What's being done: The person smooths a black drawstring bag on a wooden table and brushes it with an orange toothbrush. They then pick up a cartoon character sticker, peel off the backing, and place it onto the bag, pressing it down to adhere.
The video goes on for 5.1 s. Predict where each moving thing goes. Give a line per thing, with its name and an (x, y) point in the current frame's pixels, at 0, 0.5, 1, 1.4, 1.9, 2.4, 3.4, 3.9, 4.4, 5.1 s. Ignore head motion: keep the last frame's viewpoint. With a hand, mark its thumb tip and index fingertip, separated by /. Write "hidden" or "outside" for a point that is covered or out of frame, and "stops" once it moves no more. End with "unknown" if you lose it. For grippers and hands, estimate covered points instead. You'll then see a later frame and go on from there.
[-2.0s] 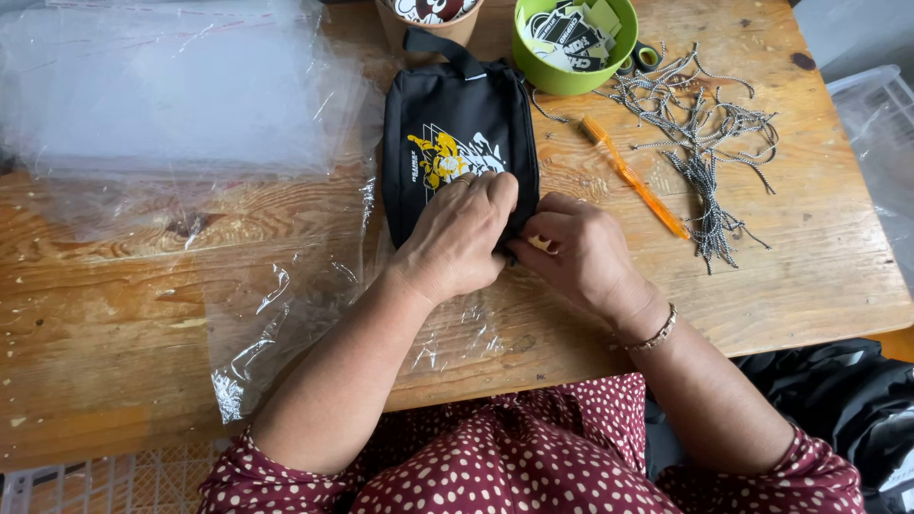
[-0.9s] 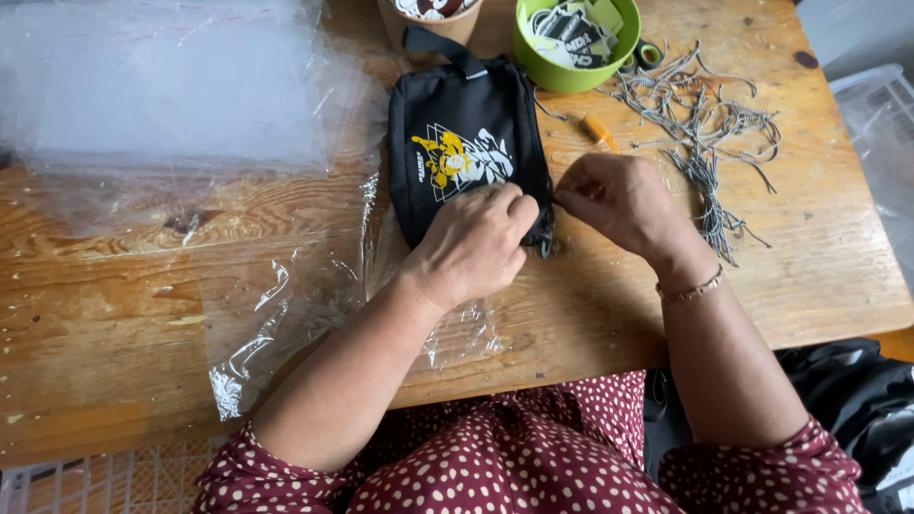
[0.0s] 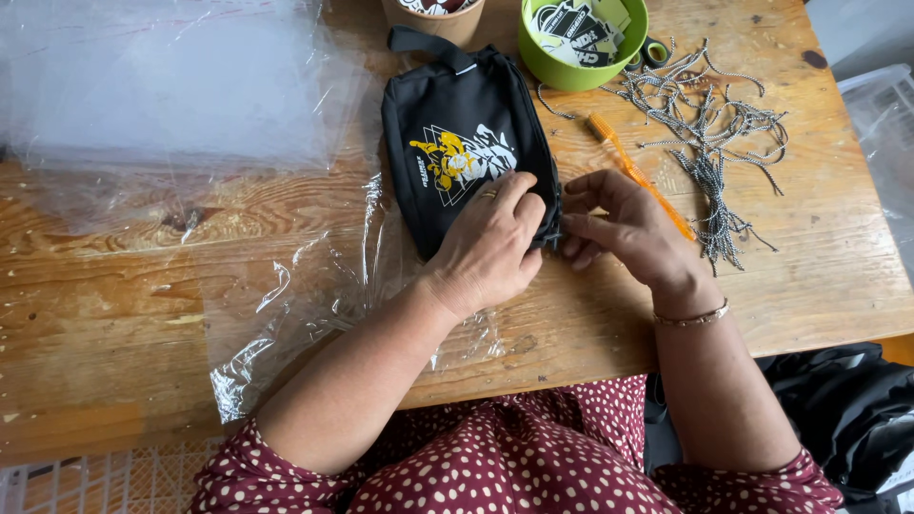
black pouch with yellow and white print: (468, 151) (483, 153) (550, 190) (545, 188) (572, 228) (556, 245) (545, 213) (527, 234) stops
clear plastic bag: (336, 293) (336, 293) (307, 291) (302, 285) (287, 289) stops
left hand: (536, 247)/(534, 219) (557, 230)/(544, 218) (447, 232)/(402, 194) (395, 221)/(413, 206) (465, 155)/(438, 140) (435, 247)/(427, 242) (467, 180)/(456, 174) (460, 184)/(465, 179) (459, 172)/(441, 185) (443, 182)/(433, 198)
right hand: (563, 223)/(565, 195) (569, 195)/(572, 172) (655, 201)/(629, 182) (625, 200)/(631, 179) (663, 207)/(649, 180) (604, 167)/(590, 148) (467, 239)/(454, 187) (506, 172)/(505, 142) (511, 134)/(533, 138) (509, 120)/(536, 144)

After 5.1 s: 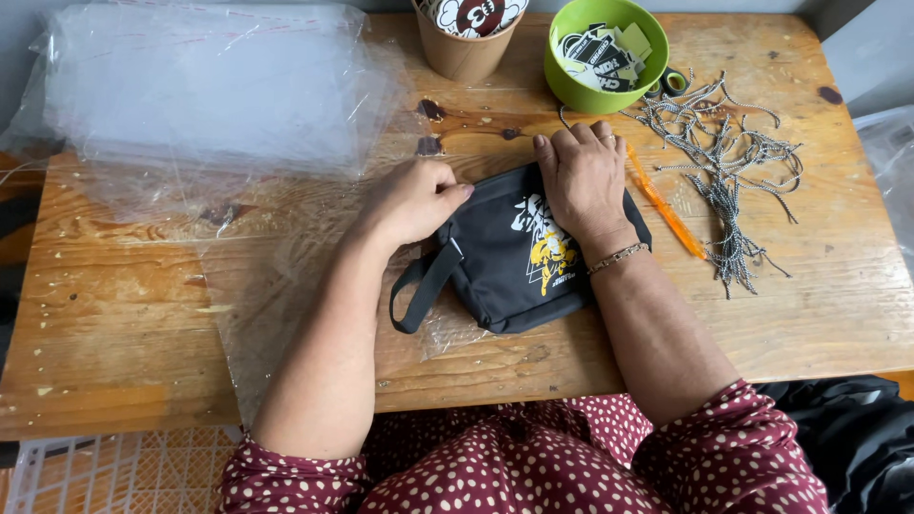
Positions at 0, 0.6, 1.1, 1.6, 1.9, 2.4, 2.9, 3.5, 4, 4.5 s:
black pouch with yellow and white print: (543, 243) (542, 241) (543, 236) (543, 239) (542, 238) (536, 247) (515, 236) (520, 227) (518, 226) (510, 223)
left hand: (468, 192)/(457, 207) (476, 172)/(457, 189) (464, 194)/(449, 211) (463, 198)/(460, 199) (479, 186)/(468, 195) (483, 177)/(471, 196) (453, 172)/(447, 189) (476, 149)/(461, 136) (541, 268)/(482, 159) (531, 264)/(480, 160)
right hand: (533, 138)/(557, 162) (530, 137)/(556, 161) (532, 135)/(557, 159) (532, 136)/(556, 159) (533, 134)/(557, 158) (525, 137)/(545, 152) (514, 170)/(529, 124) (473, 217)/(497, 149) (539, 177)/(533, 137) (499, 196)/(519, 155)

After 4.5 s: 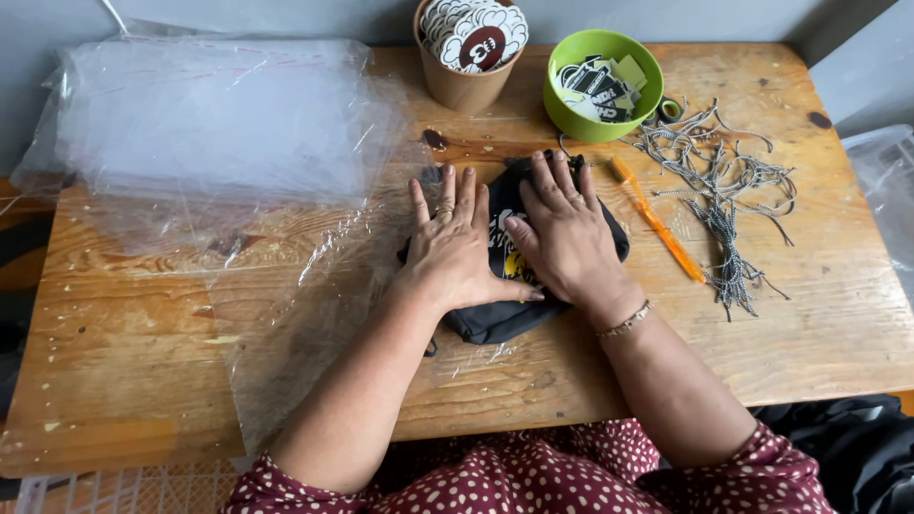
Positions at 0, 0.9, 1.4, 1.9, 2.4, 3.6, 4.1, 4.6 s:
black pouch with yellow and white print: (514, 250) (523, 239) (518, 240) (512, 238) (517, 240) (521, 220) stops
orange toothbrush: (657, 221) (657, 221) (657, 221) (657, 221) (637, 185) (557, 292) (607, 239) (641, 210)
left hand: (536, 291)/(483, 188) (515, 269)/(475, 184) (537, 277)/(474, 183) (537, 277)/(479, 184) (544, 278)/(475, 184) (516, 200)/(493, 183) (555, 285)/(485, 176) (553, 287)/(481, 163)
right hand: (503, 224)/(521, 183) (475, 275)/(477, 218) (521, 242)/(531, 190) (509, 234)/(521, 181) (637, 205)/(652, 193) (556, 292)/(548, 286) (614, 248)/(613, 235) (648, 218)/(650, 204)

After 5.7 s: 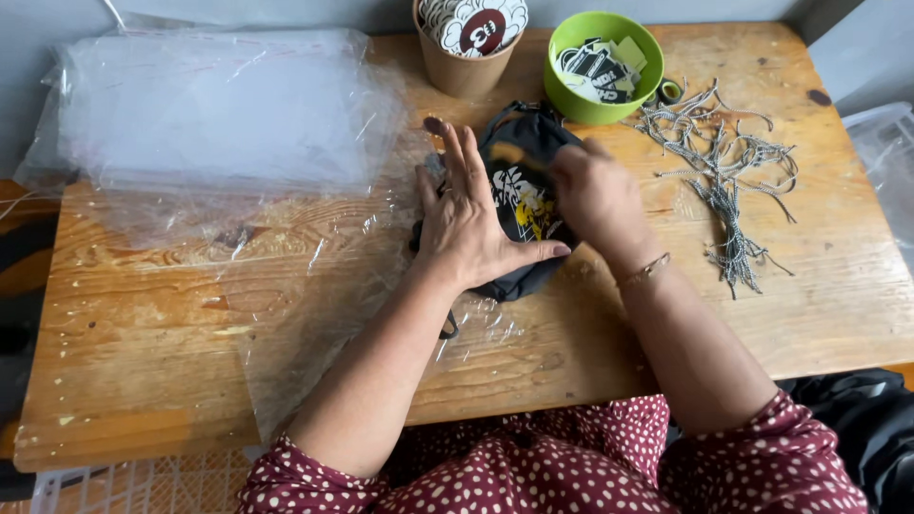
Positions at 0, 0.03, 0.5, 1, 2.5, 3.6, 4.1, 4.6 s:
orange toothbrush: (554, 171) (569, 160) (578, 149) (652, 206) (552, 212) (622, 213) (587, 253) (566, 246)
left hand: (571, 256)/(469, 127) (570, 258)/(470, 127) (555, 268)/(489, 164) (543, 223)/(493, 172) (492, 165)/(455, 132) (512, 177)/(468, 143) (523, 182)/(481, 153) (519, 180)/(481, 156)
right hand: (551, 176)/(553, 172) (564, 171)/(567, 167) (583, 156)/(586, 154) (657, 211)/(663, 209) (558, 218)/(551, 203) (640, 217)/(633, 213) (603, 256)/(591, 240) (563, 246)/(556, 236)

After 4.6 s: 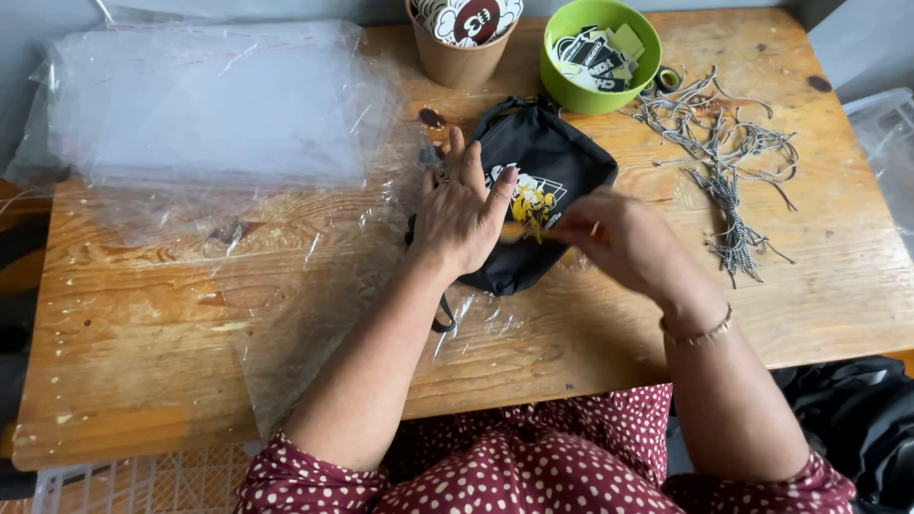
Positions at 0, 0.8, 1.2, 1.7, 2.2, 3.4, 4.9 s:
orange toothbrush: (563, 236) (574, 216) (573, 254) (602, 224) (597, 200) (542, 239) (624, 168)
left hand: (515, 170)/(477, 146) (515, 173)/(474, 142) (519, 175)/(479, 145) (521, 178)/(482, 150) (518, 171)/(483, 152) (499, 158)/(480, 138) (505, 194)/(464, 157)
right hand: (560, 236)/(553, 226) (580, 219)/(582, 216) (587, 253)/(579, 251) (614, 227)/(607, 221) (612, 207)/(603, 194) (540, 245)/(537, 231) (637, 176)/(642, 167)

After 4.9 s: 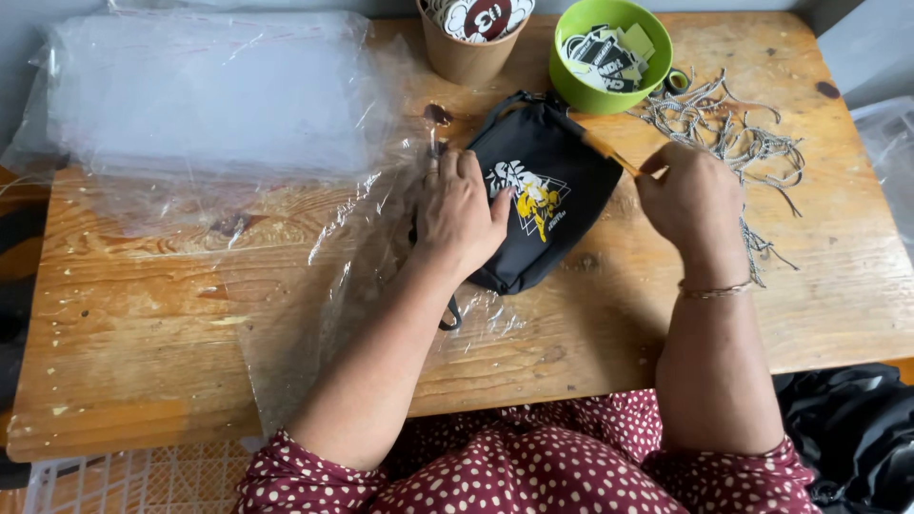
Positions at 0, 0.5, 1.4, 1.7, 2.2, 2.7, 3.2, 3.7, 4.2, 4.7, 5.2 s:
black pouch with yellow and white print: (524, 196) (528, 207) (546, 271) (537, 257) (512, 247) (514, 246) (515, 248) (518, 247) (533, 245) (519, 253) (514, 255)
orange toothbrush: (631, 170) (662, 167) (678, 189) stops
left hand: (511, 194)/(470, 155) (482, 178)/(471, 148) (503, 220)/(494, 206) (488, 206)/(493, 195) (446, 168)/(444, 157) (442, 178)/(401, 181) (433, 108)/(426, 122) (474, 109)/(461, 115) (504, 187)/(481, 169) (528, 194)/(514, 184) (538, 198)/(518, 184)
right hand: (644, 178)/(648, 170) (664, 177)/(681, 161) (542, 220)/(538, 199) (565, 183)/(571, 144) (568, 186)/(585, 172) (563, 186)/(596, 171) (421, 358)/(396, 280) (414, 340)/(392, 290) (429, 333)/(423, 292) (576, 222)/(571, 217) (542, 230)/(539, 223)

